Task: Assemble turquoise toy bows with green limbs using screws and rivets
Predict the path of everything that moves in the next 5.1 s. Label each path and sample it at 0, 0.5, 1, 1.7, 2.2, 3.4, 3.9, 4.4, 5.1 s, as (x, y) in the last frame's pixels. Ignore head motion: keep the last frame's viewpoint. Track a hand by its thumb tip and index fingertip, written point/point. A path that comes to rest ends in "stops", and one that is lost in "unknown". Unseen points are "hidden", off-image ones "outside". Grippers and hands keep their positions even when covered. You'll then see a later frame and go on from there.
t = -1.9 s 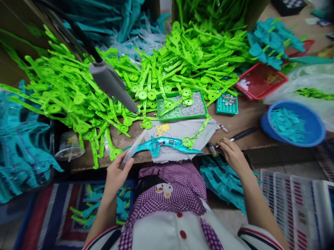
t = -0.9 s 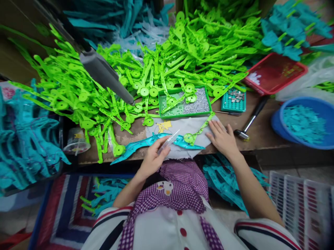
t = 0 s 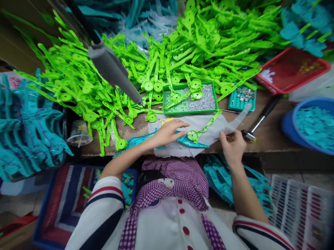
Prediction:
clear plastic limb strip: (236, 123) (238, 126) (226, 127) (217, 129) hidden (222, 129) (237, 113) (221, 120) (211, 129)
left hand: (186, 134)/(191, 127) (203, 125)/(203, 128) (204, 129)/(204, 128) (185, 138)/(193, 131) (184, 135)/(191, 130) (192, 139)/(196, 132) (191, 139)/(197, 132) (191, 140)/(196, 133) (191, 141)/(201, 130)
right hand: (223, 131)/(228, 131) (223, 130)/(226, 131) (217, 131)/(219, 132) (212, 133)/(218, 130) (189, 136)/(187, 133) (221, 128)/(226, 125) (233, 113)/(234, 106) (216, 121)/(220, 119) (206, 129)/(214, 125)

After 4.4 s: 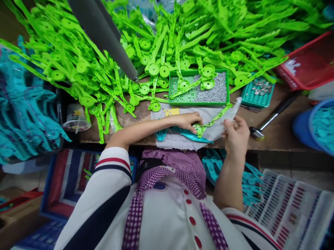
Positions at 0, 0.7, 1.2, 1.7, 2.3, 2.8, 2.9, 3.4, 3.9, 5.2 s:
clear plastic limb strip: (232, 115) (218, 124) (218, 123) (215, 126) (217, 124) (217, 124) (217, 123) (214, 127) (211, 131) (222, 127)
green limb half, hollow side: (213, 121) (212, 122) (214, 121) (213, 121) (215, 120) (215, 119) (215, 118) (204, 129) (208, 126) hidden
green limb half, smooth cover: (194, 85) (194, 85) (194, 85) (194, 85) (194, 85) (194, 85) (194, 85) (189, 88) (186, 94) (220, 118)
left hand: (196, 135)/(201, 127) (196, 135)/(207, 125) (196, 135)/(210, 130) (196, 136)/(210, 130) (197, 135)/(209, 128) (195, 136)/(210, 130) (195, 136)/(210, 130) (195, 134)/(210, 126) (186, 117)/(193, 112) (211, 132)/(213, 125)
right hand: (226, 117)/(229, 114) (213, 124)/(221, 120) (221, 121)/(228, 114) (223, 119)/(223, 108) (229, 107)/(226, 100) (225, 119)/(223, 112) (226, 118)/(224, 112) (196, 93)/(189, 88) (191, 87)/(186, 88) (229, 114)/(229, 106)

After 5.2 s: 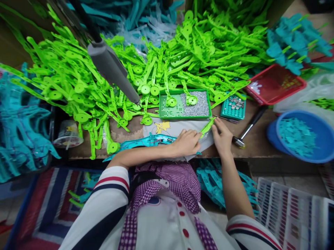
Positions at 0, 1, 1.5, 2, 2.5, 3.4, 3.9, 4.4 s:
green limb half, smooth cover: (206, 130) (201, 133) stops
left hand: (198, 142)/(201, 136) (194, 141)/(197, 137) (192, 140)/(193, 139) (195, 142)/(196, 135) (195, 141)/(198, 136) (189, 141)/(188, 139) stops
right hand: (213, 126)/(212, 118) (209, 127)/(210, 119) (210, 128)/(211, 119) (209, 127)/(210, 119) (209, 128)/(210, 119) (208, 128)/(210, 119) (208, 128)/(210, 119) (196, 140)/(197, 132)

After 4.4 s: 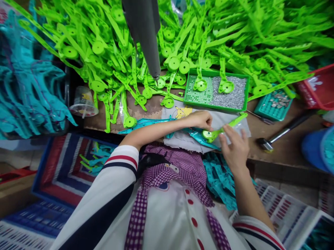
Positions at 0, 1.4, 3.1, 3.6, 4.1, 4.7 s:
green limb half, smooth cover: (223, 128) (224, 129) (230, 124) (231, 123) (220, 131) (214, 136)
gray electric screwdriver: (144, 29) (144, 29) (144, 29) (210, 30) outside (235, 57)
right hand: (220, 134)/(222, 125) (229, 137)/(227, 129) (201, 96)/(208, 84) (180, 65)/(184, 46) (204, 44)/(207, 41) (219, 58)/(210, 66)

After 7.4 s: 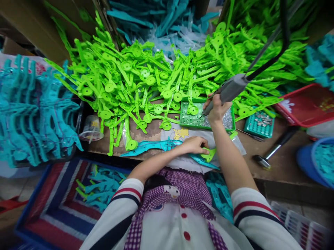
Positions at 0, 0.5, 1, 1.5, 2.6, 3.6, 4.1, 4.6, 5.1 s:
green limb half, smooth cover: (213, 151) (213, 152) (221, 148) (221, 152) (211, 152) (217, 148) (216, 150) (212, 155) (204, 163)
gray electric screwdriver: (227, 92) (229, 91) (291, 141) (278, 139) (226, 98) (275, 161) (256, 156) (256, 148) (224, 94)
left hand: (209, 153)/(207, 149) (209, 154)/(207, 149) (208, 153)/(207, 149) (207, 152)/(207, 149) (209, 153)/(209, 148) (208, 150)/(209, 148) (208, 150)/(209, 149) (208, 150)/(209, 150) (170, 142)/(172, 136)
right hand: (216, 93)/(211, 98) (218, 93)/(211, 97) (281, 145)/(254, 135) (265, 143)/(247, 137) (212, 99)/(209, 104) (258, 169)/(236, 153) (237, 163)/(226, 154) (229, 152)/(226, 142) (205, 118)/(209, 101)

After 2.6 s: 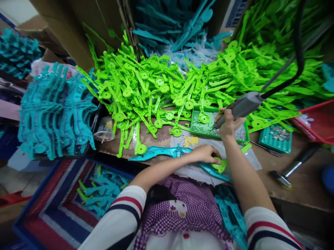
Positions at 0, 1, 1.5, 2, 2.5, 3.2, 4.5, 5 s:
green limb half, smooth cover: (226, 162) (233, 158) (232, 160) (227, 165) (226, 170) stops
gray electric screwdriver: (240, 108) (304, 176) (279, 170) (278, 161) (240, 104) (188, 75) stops
left hand: (220, 163)/(221, 159) (219, 160)/(220, 159) (219, 161)/(221, 159) (220, 161)/(220, 160) (181, 148)/(183, 142) (184, 156)/(183, 157) (176, 158)/(176, 155) (177, 149)/(180, 144)
right hand: (227, 108)/(223, 112) (285, 183)/(256, 164) (258, 175)/(244, 164) (249, 162)/(243, 152) (223, 125)/(226, 109) (186, 172)/(185, 168) (186, 145)/(190, 146) (190, 158)/(192, 159)

